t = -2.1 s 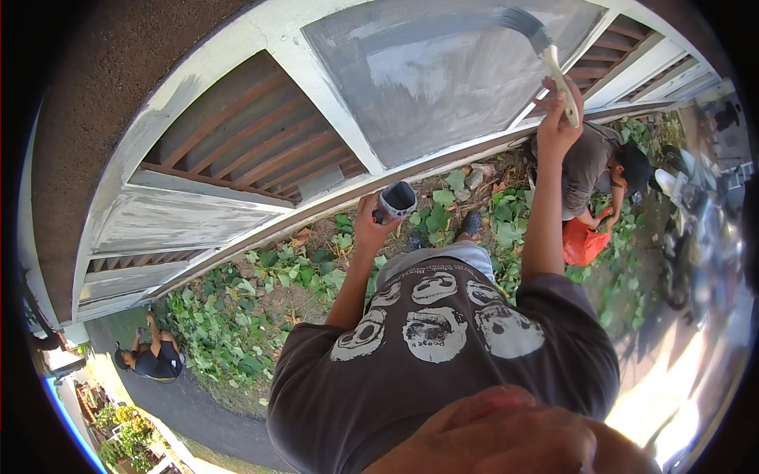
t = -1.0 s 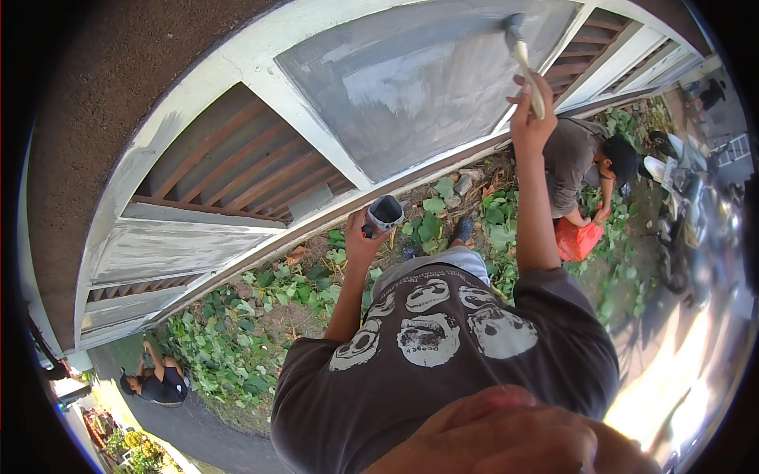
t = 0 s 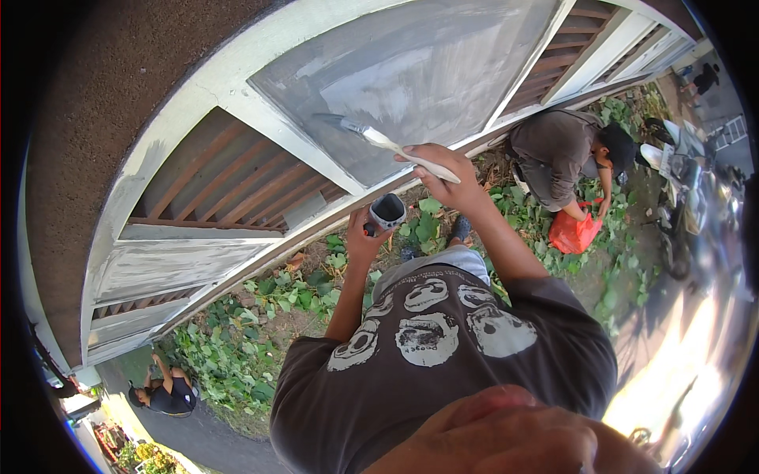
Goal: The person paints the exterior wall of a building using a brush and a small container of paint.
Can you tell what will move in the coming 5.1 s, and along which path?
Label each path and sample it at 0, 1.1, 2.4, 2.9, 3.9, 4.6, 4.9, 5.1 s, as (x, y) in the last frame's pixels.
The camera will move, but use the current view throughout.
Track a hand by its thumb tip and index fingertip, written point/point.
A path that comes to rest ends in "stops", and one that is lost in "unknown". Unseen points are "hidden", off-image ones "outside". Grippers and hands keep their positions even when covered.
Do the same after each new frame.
white-handled paintbrush: (375, 137) (524, 71) (378, 103) (386, 182) (373, 104) (393, 101) (407, 113) (414, 158)
small paint container: (387, 213) (380, 222) (378, 221) (376, 224) (371, 228) (374, 226) (380, 222) (391, 224)
left hand: (394, 228)/(371, 205) (388, 238)/(363, 213) (384, 238)/(361, 214) (384, 239)/(361, 216) (381, 243)/(355, 222) (389, 242)/(357, 222) (397, 238)/(365, 221) (406, 240)/(374, 224)
right hand: (416, 164)/(404, 148) (540, 107)/(545, 93) (409, 151)/(394, 147) (415, 194)/(390, 191) (407, 142)/(396, 134) (427, 128)/(413, 127) (432, 144)/(418, 146) (442, 166)/(423, 166)

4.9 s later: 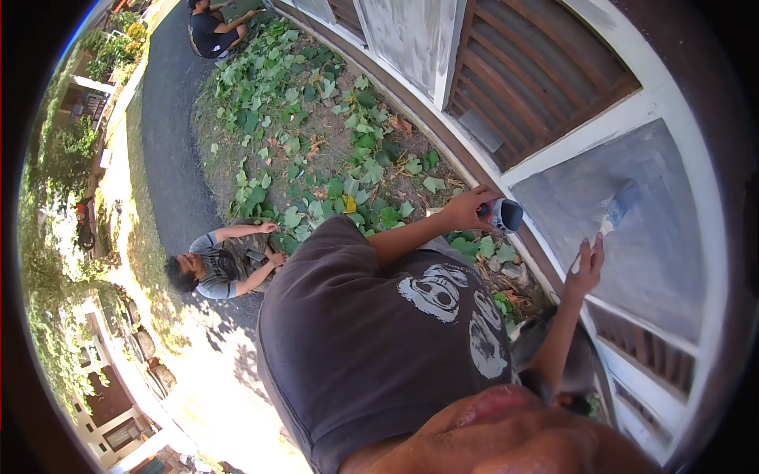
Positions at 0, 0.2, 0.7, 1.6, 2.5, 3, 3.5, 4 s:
white-handled paintbrush: (607, 225) (562, 233) (612, 227) (593, 221) (568, 247) (594, 241) (649, 197) (664, 298)
small paint container: (504, 214) (504, 225) (498, 246) (497, 242) (490, 236) (494, 241) (487, 233) (503, 240)
left hand: (494, 234)/(501, 199) (492, 243)/(500, 208) (486, 264)/(495, 229) (485, 260)/(492, 225) (480, 256)/(486, 222) (482, 254)/(493, 222) (477, 249)/(485, 217) (492, 257)/(499, 224)
right hand: (583, 250)/(584, 239) (558, 260)/(558, 243) (590, 249)/(590, 241) (574, 246)/(574, 237) (585, 270)/(582, 265) (608, 282)/(608, 263) (649, 229)/(654, 216) (657, 319)/(655, 314)

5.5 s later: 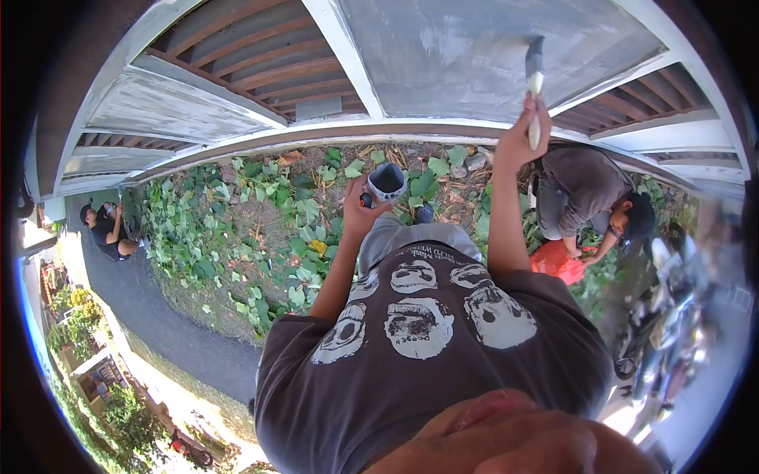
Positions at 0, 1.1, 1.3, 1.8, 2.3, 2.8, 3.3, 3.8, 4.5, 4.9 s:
white-handled paintbrush: (535, 83) (465, 66) (575, 111) (461, 76) (398, 79) (496, 76) (551, 104) (439, 80) (467, 80) (422, 85)
small paint container: (385, 184) (359, 161) stops
left hand: (391, 203)/(371, 175) (361, 179)/(348, 149) (361, 184)/(348, 153) (359, 179)/(349, 148) stops
right hand: (529, 104)/(536, 98) (476, 95)/(480, 86) (567, 125)/(571, 120) (466, 103)/(467, 95) (415, 110)/(415, 100) (488, 101)/(492, 93) (546, 123)/(552, 116) (447, 104)/(446, 95) (472, 105)/(473, 96) (423, 110)/(424, 104)

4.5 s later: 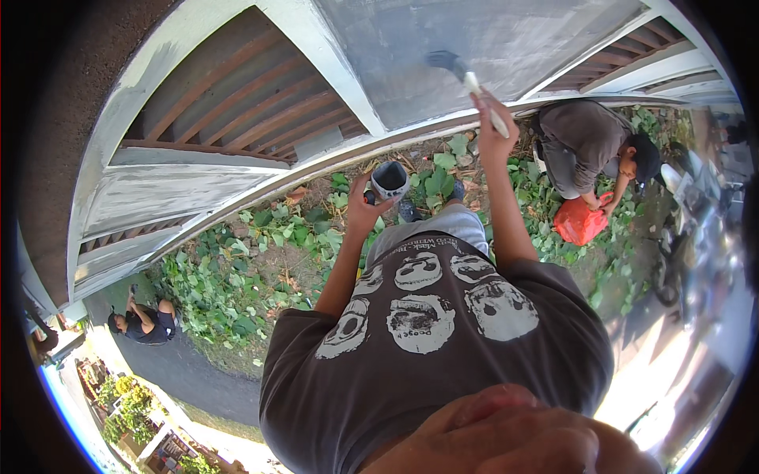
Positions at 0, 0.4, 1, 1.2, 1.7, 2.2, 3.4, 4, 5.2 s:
white-handled paintbrush: (471, 82) (431, 98) (513, 108) (472, 161) (471, 172) (470, 165) (472, 94) (454, 108) (432, 111)
right hand: (483, 105)/(481, 97) (439, 123)/(438, 118) (548, 123)/(535, 118) (505, 150)/(496, 154) (489, 177)/(487, 179) (481, 174)/(485, 171) (483, 115)/(486, 106) (470, 128)/(472, 119) (450, 130)/(453, 118)

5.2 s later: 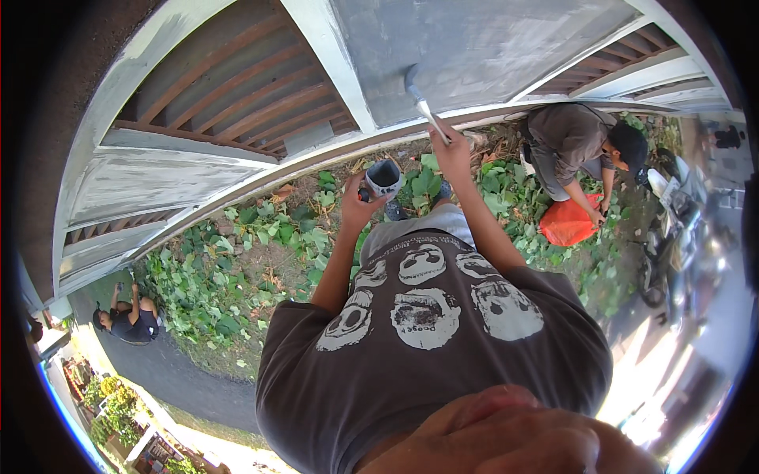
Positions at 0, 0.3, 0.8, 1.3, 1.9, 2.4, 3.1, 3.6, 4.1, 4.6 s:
white-handled paintbrush: (423, 108) (523, 94) (438, 94) (419, 98) (438, 91) (459, 56) (445, 56) (423, 59) (424, 11) (532, 64)
small paint container: (382, 179) (381, 177) (382, 176) (383, 175) (383, 178) (377, 174) (388, 176) (390, 186) (405, 205) (416, 214)
left hand: (387, 198)/(367, 171) (386, 194)/(366, 169) (388, 193)/(369, 166) (387, 193)/(368, 166) (388, 193)/(368, 167) (383, 190)/(363, 164) (393, 192)/(373, 163) (396, 205)/(374, 178) (414, 221)/(390, 198) (421, 229)/(400, 210)
right hand: (440, 126)/(443, 115) (521, 114)/(524, 106) (454, 119)/(455, 106) (433, 127)/(434, 108) (445, 114)/(436, 121) (465, 95)/(445, 101) (451, 92)/(435, 97) (434, 90)/(422, 102) (451, 35)/(452, 33) (547, 97)/(547, 82)

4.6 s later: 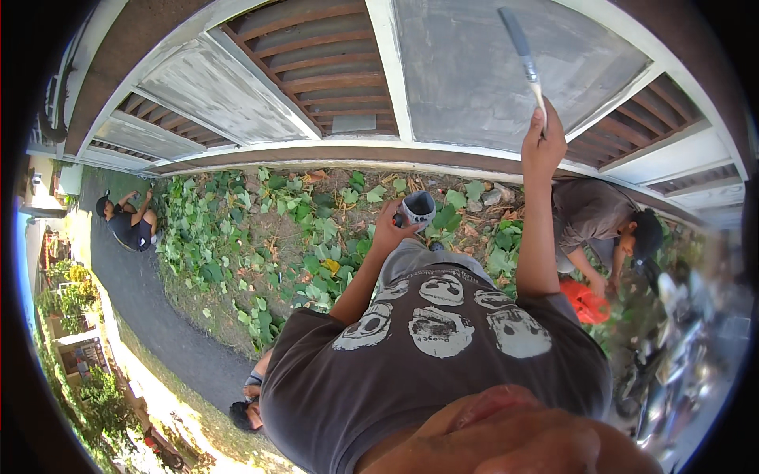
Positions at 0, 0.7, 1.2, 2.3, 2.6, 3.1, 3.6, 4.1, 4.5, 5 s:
white-handled paintbrush: (534, 81) (454, 14) (494, 44) (450, 38) (451, 46) (453, 46) (434, 40) (442, 44) (441, 165) (452, 69)
small paint container: (416, 209) (411, 216) (413, 211) (374, 188) (367, 188) (369, 190) (365, 187) (366, 187) stops
left hand: (417, 224)/(404, 199) (414, 232)/(398, 205) (416, 229)/(398, 201) (374, 205)/(365, 177) (367, 206)/(359, 178) (366, 208)/(360, 181) (364, 205)/(357, 178) (365, 204)/(357, 178) (367, 203)/(359, 176) (371, 203)/(363, 174)
right hand: (542, 108)/(547, 101) (479, 32)/(479, 16) (504, 72)/(512, 65) (446, 64)/(438, 78) (453, 63)/(444, 77) (455, 68)/(444, 84) (435, 59)/(427, 75) (440, 65)/(430, 79) (442, 170)/(436, 181) (448, 86)/(439, 100)

